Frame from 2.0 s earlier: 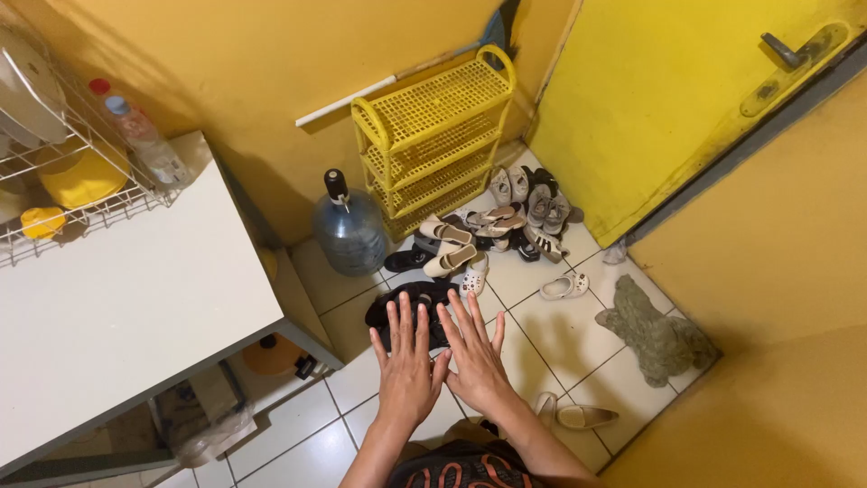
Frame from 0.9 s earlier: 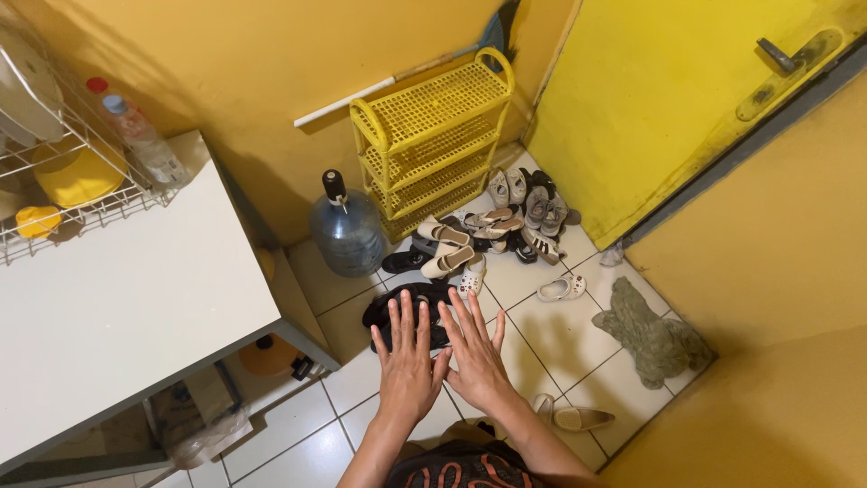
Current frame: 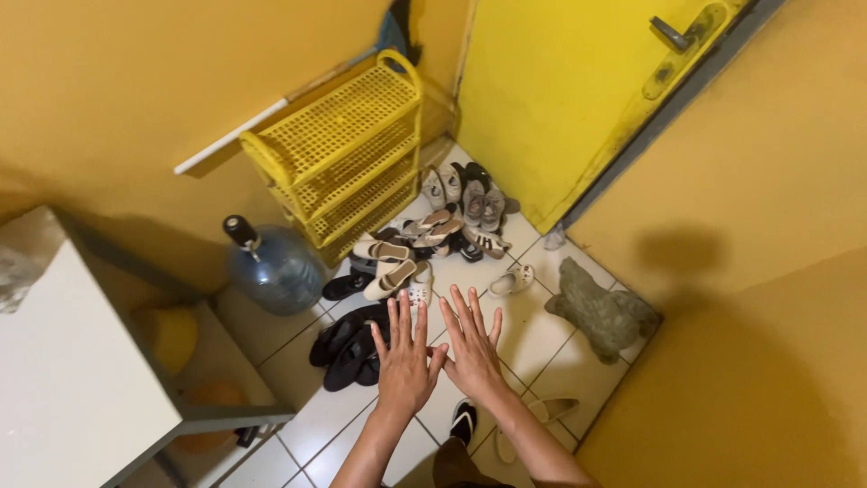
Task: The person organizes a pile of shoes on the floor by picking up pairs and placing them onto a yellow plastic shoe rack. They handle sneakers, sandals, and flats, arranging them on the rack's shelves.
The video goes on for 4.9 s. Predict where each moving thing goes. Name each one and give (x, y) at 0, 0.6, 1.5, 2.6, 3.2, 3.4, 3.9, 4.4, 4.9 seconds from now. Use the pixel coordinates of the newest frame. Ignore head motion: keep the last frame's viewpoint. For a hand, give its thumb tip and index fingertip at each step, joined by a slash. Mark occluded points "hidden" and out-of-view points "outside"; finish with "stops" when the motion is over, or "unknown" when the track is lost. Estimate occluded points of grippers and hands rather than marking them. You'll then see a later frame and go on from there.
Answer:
white sneaker with black stripes: (485, 241) (485, 241) (485, 241) (485, 241) (486, 233) (487, 233) (481, 237) (463, 247) (444, 232)
white clog with charms: (512, 281) (512, 281) (512, 281) (512, 281) (508, 269) (507, 273) (508, 265) stops
left hand: (444, 344)/(421, 302) (476, 282)/(462, 247) (467, 228)/(464, 199) (480, 271)/(484, 256) (487, 272)/(494, 257) (489, 271)/(487, 263) (473, 283)/(473, 276) (463, 296)/(463, 293) (448, 285)/(453, 279)
right hand: (435, 352)/(442, 300) (474, 290)/(481, 249) (468, 229)/(487, 209) (481, 284)/(488, 273) (478, 296)/(483, 292) (482, 302)/(484, 295) (485, 286)/(487, 283) (468, 269)/(469, 269) (461, 259)/(453, 266)

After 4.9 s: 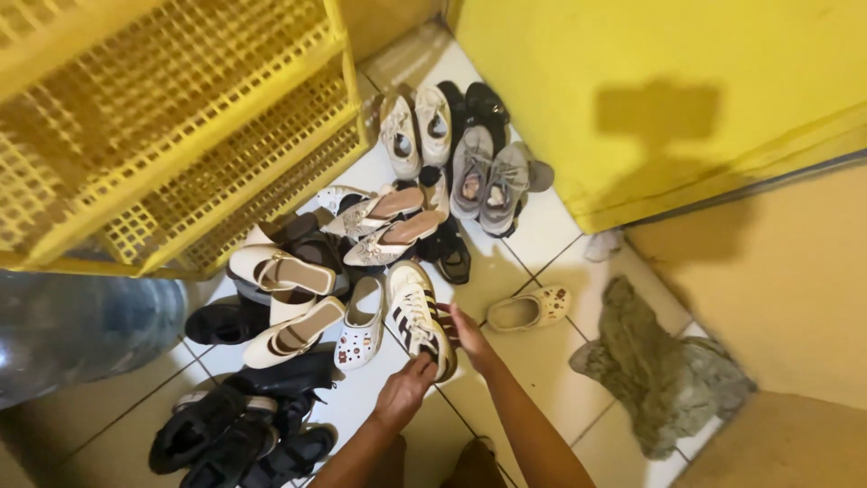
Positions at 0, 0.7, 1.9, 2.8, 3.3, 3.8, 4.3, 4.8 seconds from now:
white sneaker with black stripes: (420, 319) (249, 304) outside outside stops
left hand: (422, 383)/(433, 371) (271, 445)/(280, 419) outside outside outside (171, 393)/(47, 327) (301, 382)/(205, 325) (336, 383)/(241, 332)
right hand: (454, 307)/(436, 310) (285, 361)/(320, 287) outside outside outside (164, 399)/(105, 325) (334, 366)/(325, 288) (383, 348)/(387, 276)

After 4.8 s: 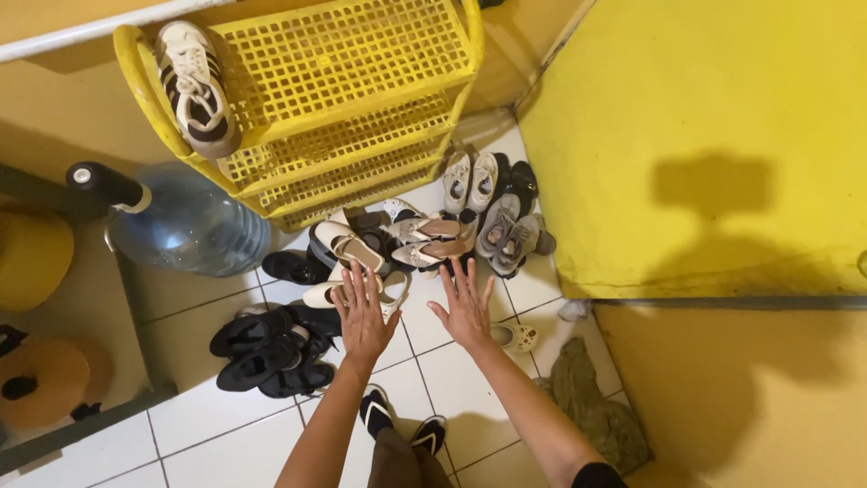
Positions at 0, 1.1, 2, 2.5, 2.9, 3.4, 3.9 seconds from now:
left hand: (401, 312)/(367, 268) (416, 308)/(380, 270) (446, 304)/(423, 272) (471, 301)/(461, 268) (478, 300)/(472, 267) (479, 307)/(475, 274) (482, 304)/(479, 271)
right hand: (429, 303)/(444, 266) (453, 299)/(467, 265) (463, 292)/(472, 264) (490, 286)/(499, 261) (490, 272)/(495, 248) (488, 292)/(489, 283) (484, 291)/(487, 276)

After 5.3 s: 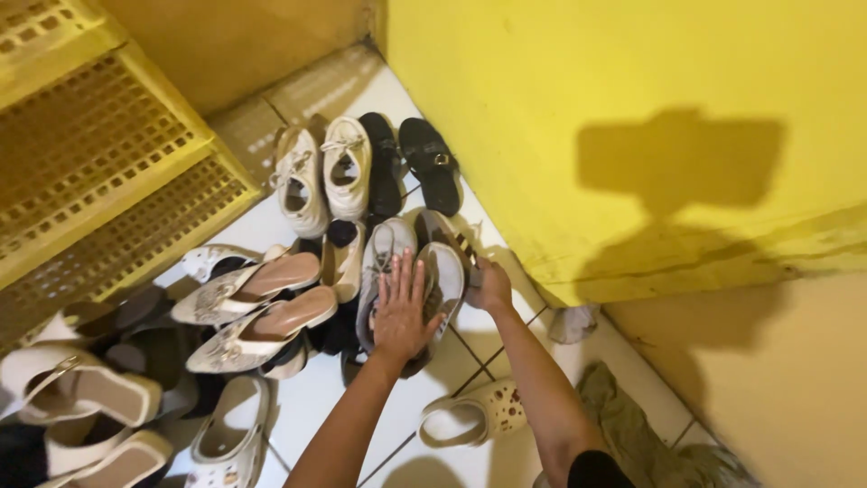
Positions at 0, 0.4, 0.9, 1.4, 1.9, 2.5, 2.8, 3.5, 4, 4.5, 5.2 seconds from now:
white sneaker with black stripes: (452, 247) (470, 238) hidden hidden hidden hidden hidden hidden hidden hidden hidden
left hand: (444, 317)/(417, 259) (428, 334)/(388, 273) (255, 287)/(164, 271) unknown
right hand: (469, 291)/(479, 260) (465, 300)/(476, 265) (242, 404)/(211, 326) unknown

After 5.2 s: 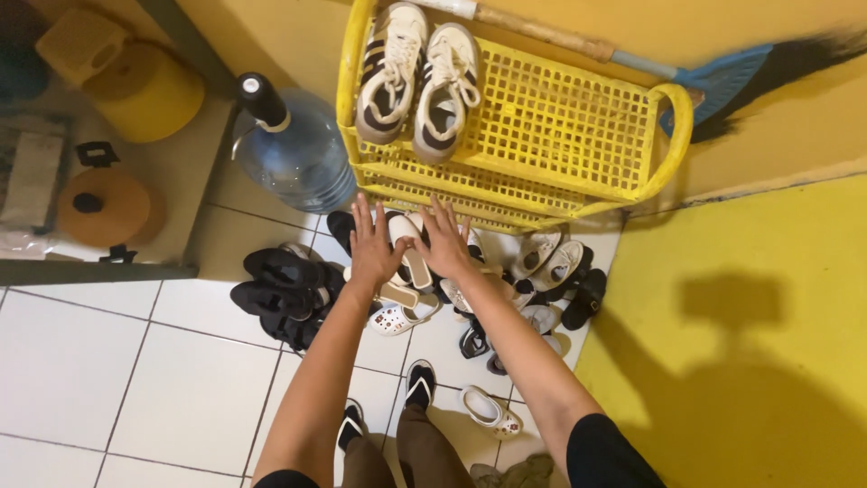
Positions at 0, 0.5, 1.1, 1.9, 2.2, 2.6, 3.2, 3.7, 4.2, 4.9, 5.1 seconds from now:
black lace-up shoe: (349, 305) (349, 305) (349, 305) (349, 305) (349, 305) (352, 299) (349, 294) (329, 283) (351, 252) (402, 189) (402, 180)
black lace-up shoe: (343, 228) (343, 228) (343, 228) (343, 228) (343, 228) (343, 228) (353, 251) (359, 262) (402, 241) (457, 201) (451, 194)
left hand: (410, 239)/(377, 202) (359, 284)/(325, 250) (319, 314)/(285, 282) (358, 329)/(333, 302) (369, 320)/(346, 297) (373, 317)/(360, 310) (365, 309)/(357, 299) (336, 302)/(340, 294) (361, 298)/(370, 271) (411, 218)/(419, 191) (412, 214)/(423, 185)
right hand: (413, 240)/(421, 205) (378, 287)/(388, 252) (353, 311)/(355, 276) (371, 320)/(367, 296) (372, 304)/(365, 283) (367, 280)/(366, 275) (375, 276)/(368, 275) (374, 292)/(367, 292) (417, 295)/(412, 296) (456, 227)/(448, 221) (449, 229)/(437, 218)

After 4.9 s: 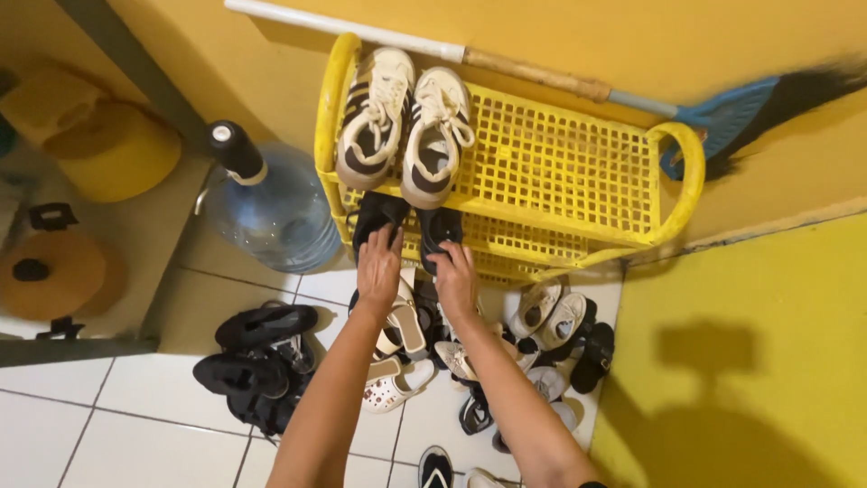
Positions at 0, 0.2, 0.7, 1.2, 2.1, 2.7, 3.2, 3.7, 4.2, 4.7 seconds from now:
black lace-up shoe: (379, 224) (380, 214) (381, 222) (378, 200) (370, 199) (379, 200) stops
black lace-up shoe: (440, 233) (434, 226) (429, 234) (417, 213) (411, 212) (424, 216) stops
left hand: (391, 256)/(399, 225) (393, 252)/(403, 220) (397, 266)/(358, 227) (393, 227)/(358, 190) (400, 248)/(365, 203) (381, 255)/(366, 208) (396, 257)/(379, 216) (390, 278)/(382, 245) (373, 319)/(364, 289) (370, 341)/(367, 327)
right hand: (440, 264)/(432, 257) (433, 266)/(419, 255) (424, 250)/(452, 233) (414, 221)/(441, 204) (411, 236)/(435, 217) (402, 262)/(428, 232) (408, 269)/(434, 241) (397, 286)/(413, 255) (393, 381)/(368, 353) (383, 352)/(376, 337)

